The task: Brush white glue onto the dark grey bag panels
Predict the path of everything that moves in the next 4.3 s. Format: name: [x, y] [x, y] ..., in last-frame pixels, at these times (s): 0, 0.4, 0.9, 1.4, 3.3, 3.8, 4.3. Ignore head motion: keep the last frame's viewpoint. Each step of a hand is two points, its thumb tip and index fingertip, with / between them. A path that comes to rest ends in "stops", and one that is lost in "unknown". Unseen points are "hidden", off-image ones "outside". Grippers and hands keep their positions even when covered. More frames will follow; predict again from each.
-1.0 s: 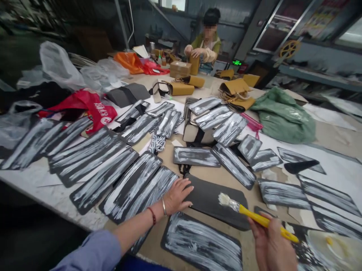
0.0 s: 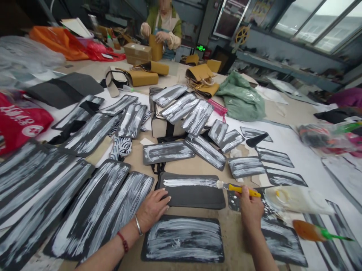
yellow-handled glue brush: [191, 185] [190, 187] [220, 191] [165, 202] [309, 223] [301, 214] [218, 209]
left hand: [166, 203]/[171, 199] [163, 205]/[171, 199] [164, 204]/[171, 199] [165, 205]/[169, 201] [165, 200]/[157, 195] unknown

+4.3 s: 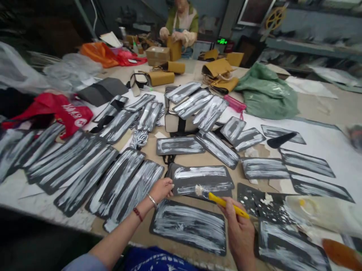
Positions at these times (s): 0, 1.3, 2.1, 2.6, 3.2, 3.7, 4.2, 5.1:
yellow-handled glue brush: [221, 202] [234, 198] [233, 193] [183, 188] [219, 187] [201, 180] [227, 197] [185, 186]
dark grey bag panel: [202, 181] [196, 183] [194, 186] [197, 185] [194, 184] [196, 186] [194, 187] [198, 191]
left hand: [175, 185]/[174, 187] [174, 187]/[171, 189] [167, 187]/[165, 189] [168, 187]/[169, 188] [168, 188]/[168, 190] [169, 188]/[167, 191] [169, 189]/[168, 192] [171, 192]/[169, 194]
right hand: [229, 205]/[225, 202] [231, 201]/[229, 196] [230, 198]/[228, 193] [190, 189]/[188, 186] [222, 186]/[221, 186] [207, 177]/[205, 177] [222, 198]/[221, 194] [197, 183]/[191, 182]

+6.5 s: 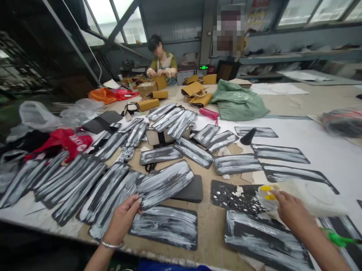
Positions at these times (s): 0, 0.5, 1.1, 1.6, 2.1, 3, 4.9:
dark grey bag panel: [166, 184] [162, 188] [166, 192] [185, 174] [167, 157] [148, 162] hidden
stack of dark grey panels: [184, 189] [184, 189] [184, 189] [172, 192] [176, 188] [172, 185] hidden
left hand: [142, 199]/[141, 199] [140, 206]/[139, 206] [132, 215]/[133, 215] [150, 180]/[146, 183] [130, 157]/[134, 158] [124, 168]/[125, 165] unknown
right hand: [281, 202]/[272, 192] [194, 209]/[194, 201] [179, 210]/[173, 207] [175, 197]/[176, 197] [193, 188]/[201, 185] [189, 190]/[194, 187] unknown

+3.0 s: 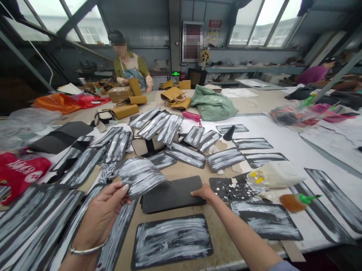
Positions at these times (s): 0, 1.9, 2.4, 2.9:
dark grey bag panel: [141, 176] hidden [178, 181] [178, 181]

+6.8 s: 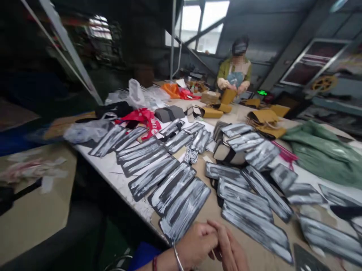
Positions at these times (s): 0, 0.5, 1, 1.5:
left hand: [225, 230]/[223, 248] [220, 219]/[214, 231] [246, 223]/[239, 226] [246, 172]/[237, 176]

